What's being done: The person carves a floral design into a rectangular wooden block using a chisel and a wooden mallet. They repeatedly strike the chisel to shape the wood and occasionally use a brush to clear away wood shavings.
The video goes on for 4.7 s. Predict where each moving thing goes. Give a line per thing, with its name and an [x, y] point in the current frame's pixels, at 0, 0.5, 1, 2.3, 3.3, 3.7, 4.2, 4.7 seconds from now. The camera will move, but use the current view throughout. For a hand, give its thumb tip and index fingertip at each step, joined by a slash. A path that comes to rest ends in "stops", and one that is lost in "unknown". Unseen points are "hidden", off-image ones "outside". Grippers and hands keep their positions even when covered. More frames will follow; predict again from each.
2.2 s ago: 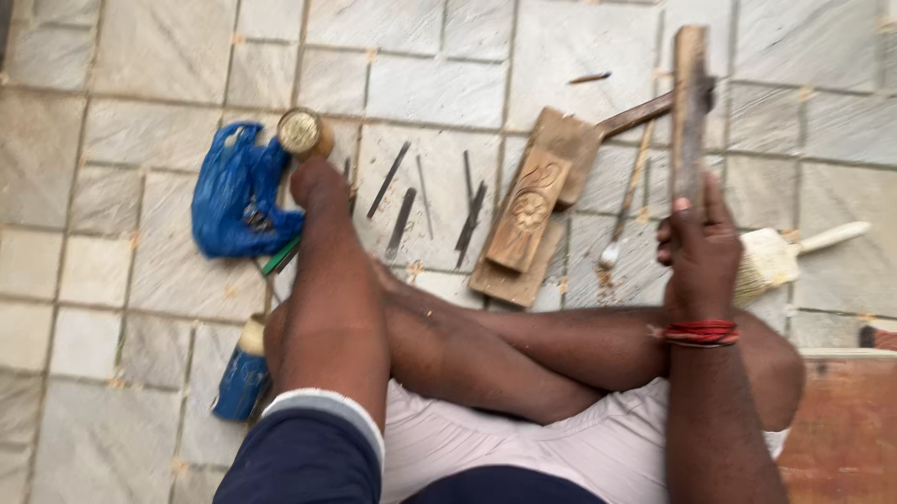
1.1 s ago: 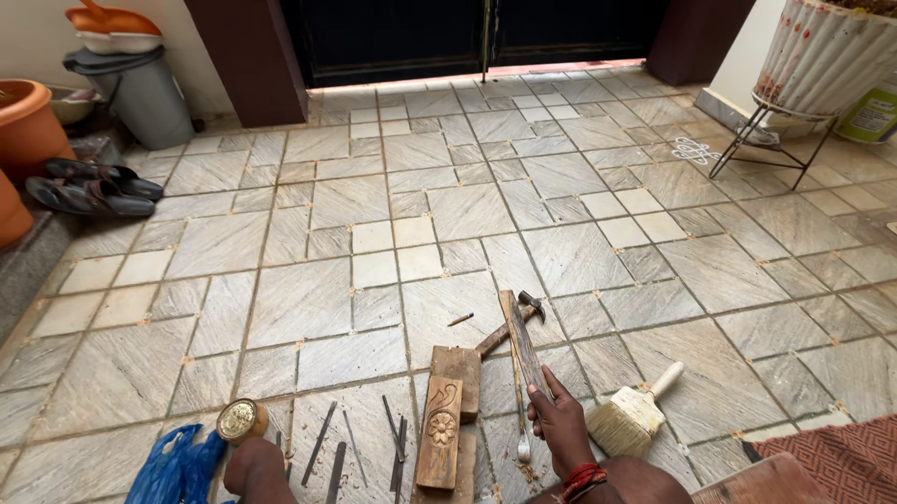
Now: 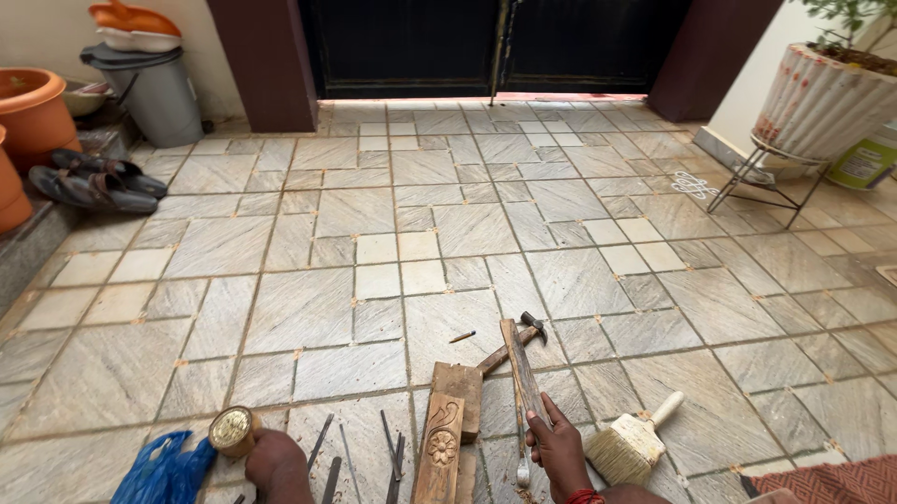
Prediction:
flat wooden mallet stick: [523, 375] [526, 366] [530, 358] [527, 364] [486, 352] [493, 351] [492, 348] [483, 353]
dark metal chisel: [267, 461] [286, 424] [390, 423] [427, 423] [440, 402] [441, 405] stops
left hand: [278, 439]/[254, 442] [315, 415]/[305, 417] [404, 422]/[393, 416] [439, 435]/[431, 421] [450, 416]/[440, 409] [450, 418]/[443, 409] stops
right hand: [529, 414]/[544, 397] [530, 404]/[542, 388] [534, 397]/[545, 383] [534, 398]/[541, 387] [507, 401]/[517, 365] [511, 395]/[518, 360] [503, 388]/[511, 356] [500, 398]/[510, 363]

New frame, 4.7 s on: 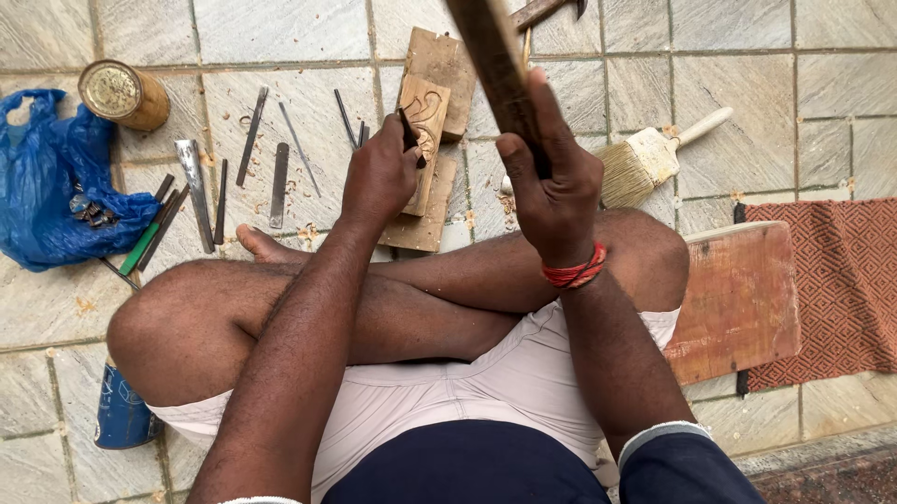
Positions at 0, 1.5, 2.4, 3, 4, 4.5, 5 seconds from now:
flat wooden mallet stick: [495, 59] [448, 64] [442, 70] [422, 69] [440, 66] [549, 81] [470, 87]
dark metal chisel: [409, 133] [398, 128] [402, 134] [407, 137] [429, 132] [390, 137] [394, 139]
left hand: [418, 150]/[409, 133] [407, 146]/[393, 130] [410, 148]/[401, 135] [418, 151]/[402, 129] [431, 156]/[417, 128] [411, 146]/[404, 152] [410, 147]/[402, 144]
right hand: [506, 142]/[540, 87] [489, 156]/[505, 94] [483, 166]/[503, 98] [467, 159]/[468, 117] [475, 158]/[479, 115] [547, 121]/[540, 103] [488, 149]/[516, 99]

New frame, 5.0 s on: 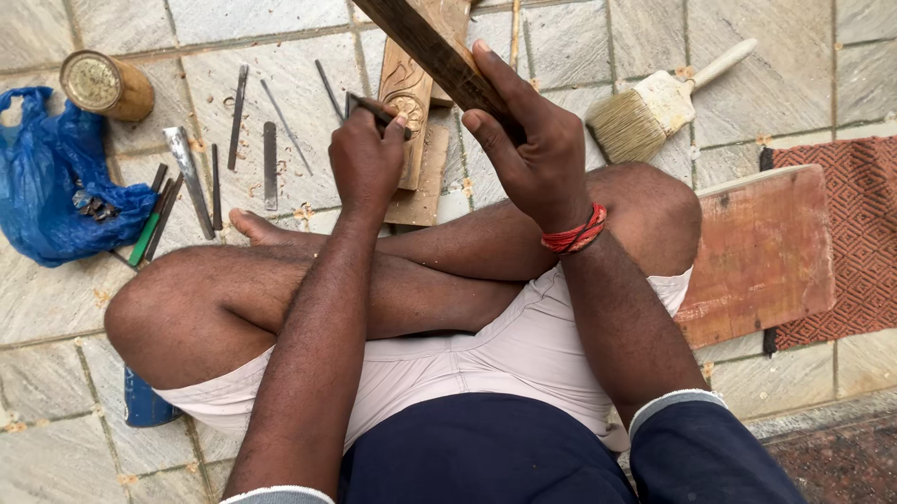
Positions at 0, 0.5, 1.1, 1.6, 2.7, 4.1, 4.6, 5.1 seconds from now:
flat wooden mallet stick: [435, 49] [363, 57] [400, 54] [363, 80] [495, 61] [401, 57] [412, 62] [451, 62]
dark metal chisel: [378, 112] [389, 113] [386, 109] hidden [403, 104] stops
left hand: [396, 118]/[387, 116] [405, 128]/[389, 123] [404, 124]/[391, 121] [405, 137]/[395, 116] [409, 122]/[402, 108] [406, 122]/[388, 98] stops
right hand: [461, 118]/[486, 58] [439, 129]/[431, 78] [445, 123]/[461, 63] [449, 143]/[420, 98] [494, 106]/[524, 44] [438, 121]/[436, 62] [439, 118]/[443, 59] [459, 117]/[486, 55]

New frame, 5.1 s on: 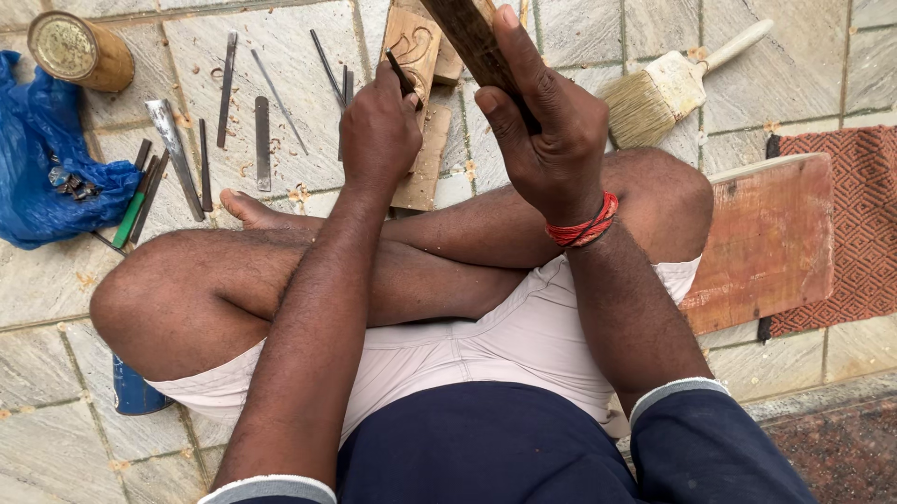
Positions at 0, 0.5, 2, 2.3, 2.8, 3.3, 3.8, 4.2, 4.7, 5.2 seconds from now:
flat wooden mallet stick: [469, 34] [481, 20] outside outside [581, 15] [574, 30] [519, 40] [524, 42] [620, 30] [541, 50]
dark metal chisel: [401, 77] [350, 50] [301, 105] stops
thin metal chisel: [279, 102] [279, 102] hidden [254, 69] [417, 45] [449, 54] [445, 49] [453, 41] [447, 50] [446, 58]
left hand: [409, 100]/[385, 67] [372, 62]/[360, 51] [289, 117]/[274, 116] [291, 94]/[276, 104] [431, 59]/[431, 40] [450, 81]/[455, 71] [447, 83]/[454, 72] [449, 82]/[456, 70] [449, 87]/[458, 77] [449, 94]/[455, 83]
right hand: [474, 96]/[510, 27] [496, 79]/[516, 19] [592, 38]/[609, 1] [587, 38]/[606, 2] [580, 39]/[602, 3] [555, 39]/outside [523, 88]/[544, 24] [547, 116]/[560, 72] [586, 111]/[630, 62] [555, 158]/[575, 112]

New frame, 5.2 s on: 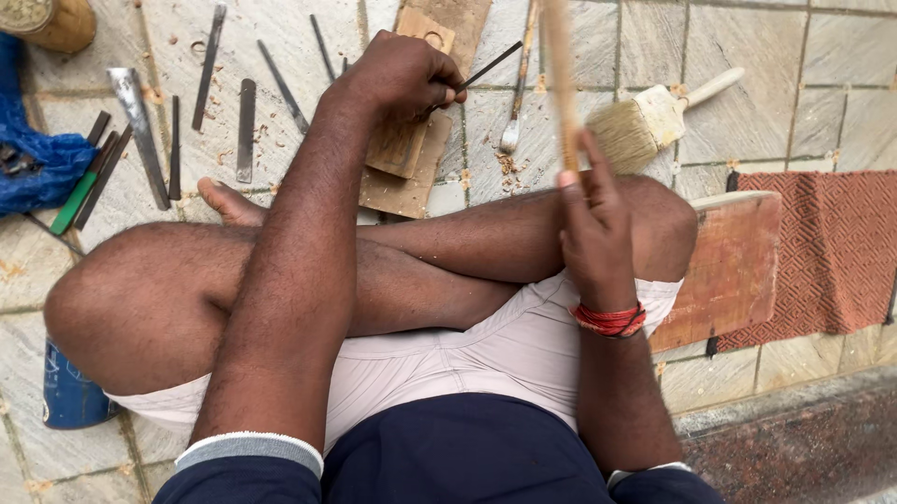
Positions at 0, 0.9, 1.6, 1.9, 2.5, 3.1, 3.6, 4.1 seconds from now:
flat wooden mallet stick: [562, 70] [641, 83] [658, 128] [628, 88] [643, 77] [669, 84] [587, 85] [633, 89]
thin metal chisel: [484, 70] hidden [372, 94] [451, 36] [510, 109] [511, 94] [502, 90] [393, 79]
wooden block with floral carving: [406, 112] [416, 105] [423, 121] stops
rough wooden support plank: [436, 118] [448, 111] [457, 115] stops
left hand: [455, 100]/[460, 89] [415, 150]/[344, 135] [387, 101]/[390, 114] [462, 82]/[467, 71] [486, 118]/[493, 121] [486, 115]/[484, 119] [475, 110]/[476, 114] [415, 108]/[408, 103]
right hand: [567, 181]/[586, 136] [640, 165]/[627, 129] [644, 190]/[616, 176] [621, 174]/[602, 156] [598, 162]/[665, 106] [632, 155]/[696, 103] [589, 174]/[618, 110] [611, 161]/[660, 104]

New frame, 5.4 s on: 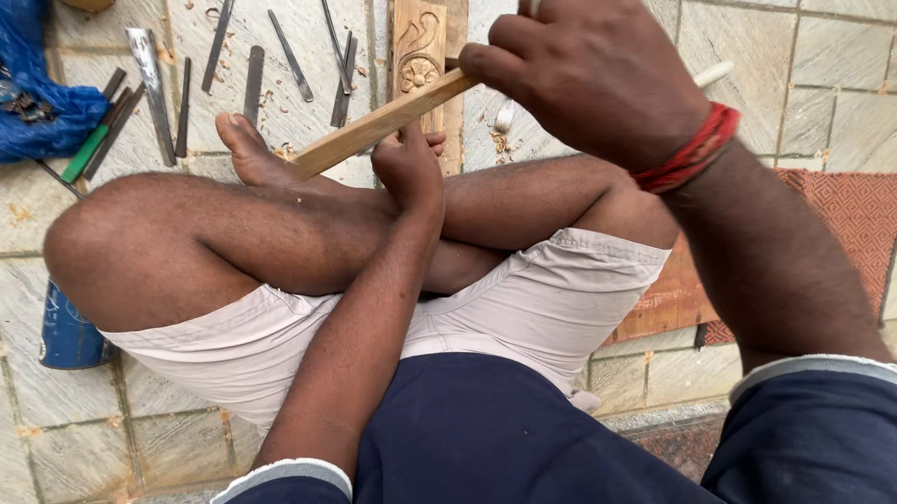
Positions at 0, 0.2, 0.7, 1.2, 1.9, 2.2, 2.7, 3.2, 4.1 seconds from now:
flat wooden mallet stick: [413, 105] [424, 131] [397, 146] [417, 128] [490, 32] [611, 30] [629, 55] [626, 69] [638, 30]
thin metal chisel: hidden hidden hidden hidden [377, 114] [384, 115] [406, 157] [426, 196] hidden
left hand: [409, 117]/[420, 122] [418, 116]/[410, 100] [419, 116]/[412, 99] [423, 111]/[415, 92] [408, 91]/[411, 81] [413, 98]/[407, 84] [437, 63]/[435, 40] [442, 75]/[452, 87] [426, 179]/[419, 184]
right hand: [493, 75]/[483, 53] [502, 89]/[492, 72] [487, 100]/[475, 87] [501, 91]/[493, 75] [568, 89]/[575, 60] [604, 68]/[602, 70] [628, 56]/[615, 59] [631, 56]/[620, 57] [631, 57]/[623, 54]

